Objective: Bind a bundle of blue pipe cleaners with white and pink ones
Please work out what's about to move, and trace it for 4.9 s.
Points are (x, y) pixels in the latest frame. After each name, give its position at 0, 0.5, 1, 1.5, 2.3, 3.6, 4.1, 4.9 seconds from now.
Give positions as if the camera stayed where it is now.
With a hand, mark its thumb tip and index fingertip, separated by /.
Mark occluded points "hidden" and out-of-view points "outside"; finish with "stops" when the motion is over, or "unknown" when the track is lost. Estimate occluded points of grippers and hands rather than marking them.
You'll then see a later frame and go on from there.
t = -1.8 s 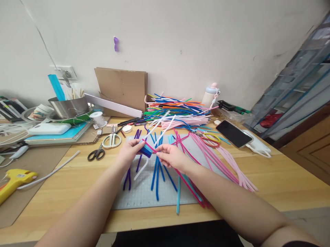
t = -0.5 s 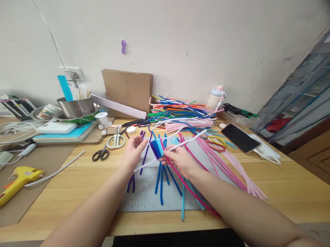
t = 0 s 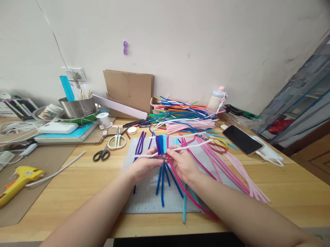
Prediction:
blue pipe cleaner bundle with white and pink stems: (162, 145) (162, 147) (164, 150) (168, 149) (169, 152) (165, 149) (163, 147) (160, 146)
left hand: (165, 162)/(165, 150) (159, 152)/(162, 154) (164, 157)/(167, 157) (164, 154)/(161, 156) (147, 146)/(145, 146) (158, 152)/(157, 152) (158, 152)/(155, 152) (157, 151)/(154, 151)
right hand: (168, 151)/(169, 150) (167, 150)/(165, 147) (166, 157)/(163, 153) (164, 153)/(162, 155) (163, 158)/(163, 162) (164, 153)/(161, 157) (162, 156)/(163, 157) (164, 154)/(164, 153)

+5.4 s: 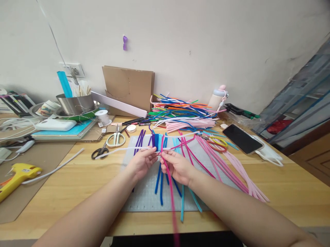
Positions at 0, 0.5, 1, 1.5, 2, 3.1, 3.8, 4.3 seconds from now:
blue pipe cleaner bundle with white and pink stems: (159, 143) (159, 144) (160, 144) (160, 145) (159, 154) stops
left hand: (156, 149)/(154, 149) (157, 150)/(156, 149) (159, 151)/(156, 151) (140, 190)/(147, 189) (146, 157)/(165, 152) (153, 156)/(161, 153) (157, 155)/(163, 153) (159, 156)/(163, 155)
right hand: (162, 153)/(162, 155) (163, 151)/(163, 154) (162, 153)/(163, 155) (165, 152)/(167, 153) (164, 158)/(165, 158) (164, 155)/(163, 163) (164, 157)/(164, 162) (166, 153)/(166, 163)

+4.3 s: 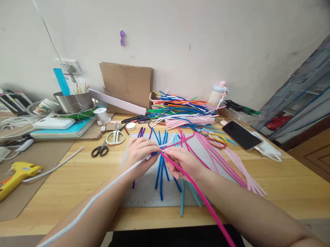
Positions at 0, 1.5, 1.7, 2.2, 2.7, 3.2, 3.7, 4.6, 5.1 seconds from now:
blue pipe cleaner bundle with white and pink stems: (157, 152) (151, 173) (152, 158) (154, 146) (155, 148) (152, 146) (153, 150) (153, 150) (158, 160)
left hand: (159, 153)/(163, 152) (161, 164)/(163, 163) (146, 136)/(159, 149) (159, 147)/(157, 150) (161, 150)/(159, 154) (160, 151)/(158, 157) (158, 146)/(159, 151) (161, 152)/(162, 154) (165, 157)/(168, 160)
right hand: (166, 149)/(165, 160) (158, 166)/(162, 168) (161, 155)/(164, 156) (163, 148)/(163, 152) (164, 148)/(165, 149) (163, 148)/(164, 152) (162, 150)/(163, 155) (166, 150)/(164, 150) (163, 149)/(164, 153)

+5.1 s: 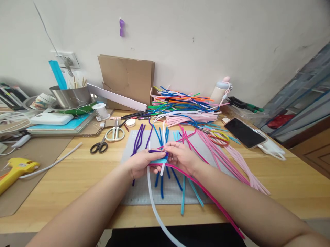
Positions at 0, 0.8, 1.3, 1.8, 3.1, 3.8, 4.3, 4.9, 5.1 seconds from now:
blue pipe cleaner bundle with white and pink stems: (159, 158) (158, 156) (153, 149) (153, 149) (154, 149) (153, 147) (154, 147) (154, 156) (154, 156)
left hand: (166, 154)/(169, 158) (165, 152)/(168, 155) (159, 143)/(160, 148) (160, 146)/(161, 149) (161, 148)/(162, 150) (162, 151)/(160, 155) (161, 152)/(158, 156) (159, 165)/(157, 165) (159, 164)/(156, 165)
right hand: (164, 147)/(165, 151) (168, 141)/(166, 145) (162, 149)/(163, 155) (163, 148)/(163, 152) (163, 148)/(164, 150) (163, 148)/(164, 152) (165, 155)/(164, 156) (162, 167)/(162, 169) (162, 167)/(164, 168)

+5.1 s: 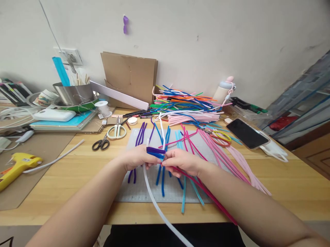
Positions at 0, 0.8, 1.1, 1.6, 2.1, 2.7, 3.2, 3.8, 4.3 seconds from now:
blue pipe cleaner bundle with white and pink stems: (156, 154) (156, 152) (156, 152) (157, 152) (159, 151) (161, 144) (166, 146) (168, 144) (166, 137)
left hand: (161, 162)/(157, 163) (161, 159)/(156, 160) (161, 159)/(157, 160) (161, 159)/(159, 160) (163, 156)/(163, 154) (161, 148)/(160, 146) (167, 154)/(165, 151) (166, 148)/(162, 147) (164, 148)/(161, 140)
right hand: (163, 165)/(166, 166) (162, 160)/(166, 161) (162, 159)/(165, 159) (166, 162)/(166, 161) (166, 157)/(168, 158) (169, 150)/(169, 151) (170, 151)/(171, 151) (165, 148)/(167, 151) (165, 148)/(165, 149)

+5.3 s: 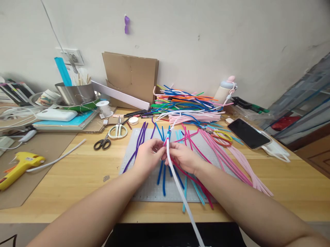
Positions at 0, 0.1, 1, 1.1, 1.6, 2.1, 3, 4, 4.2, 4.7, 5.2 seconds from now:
blue pipe cleaner bundle with white and pink stems: (168, 138) (168, 137) (155, 132) (158, 134) (167, 144) (166, 152) (172, 145) (169, 145) (169, 145) (166, 144) (167, 144)
left hand: (165, 148)/(166, 146) (166, 147)/(167, 146) (156, 137)/(154, 140) (159, 140)/(157, 142) (166, 150)/(162, 152) (165, 158)/(160, 160) (165, 148)/(167, 145) (166, 147)/(167, 142) (165, 147)/(166, 143) (162, 142)/(161, 140) (162, 142)/(161, 141)
right hand: (164, 151)/(164, 150) (164, 151)/(163, 151) (167, 152)/(159, 144) (165, 155)/(158, 146) (166, 153)/(165, 149) (169, 156)/(163, 142) (174, 136)/(172, 138) (173, 137)/(170, 140) (172, 138)/(170, 140) (170, 142)/(168, 137) (171, 139)/(168, 136)

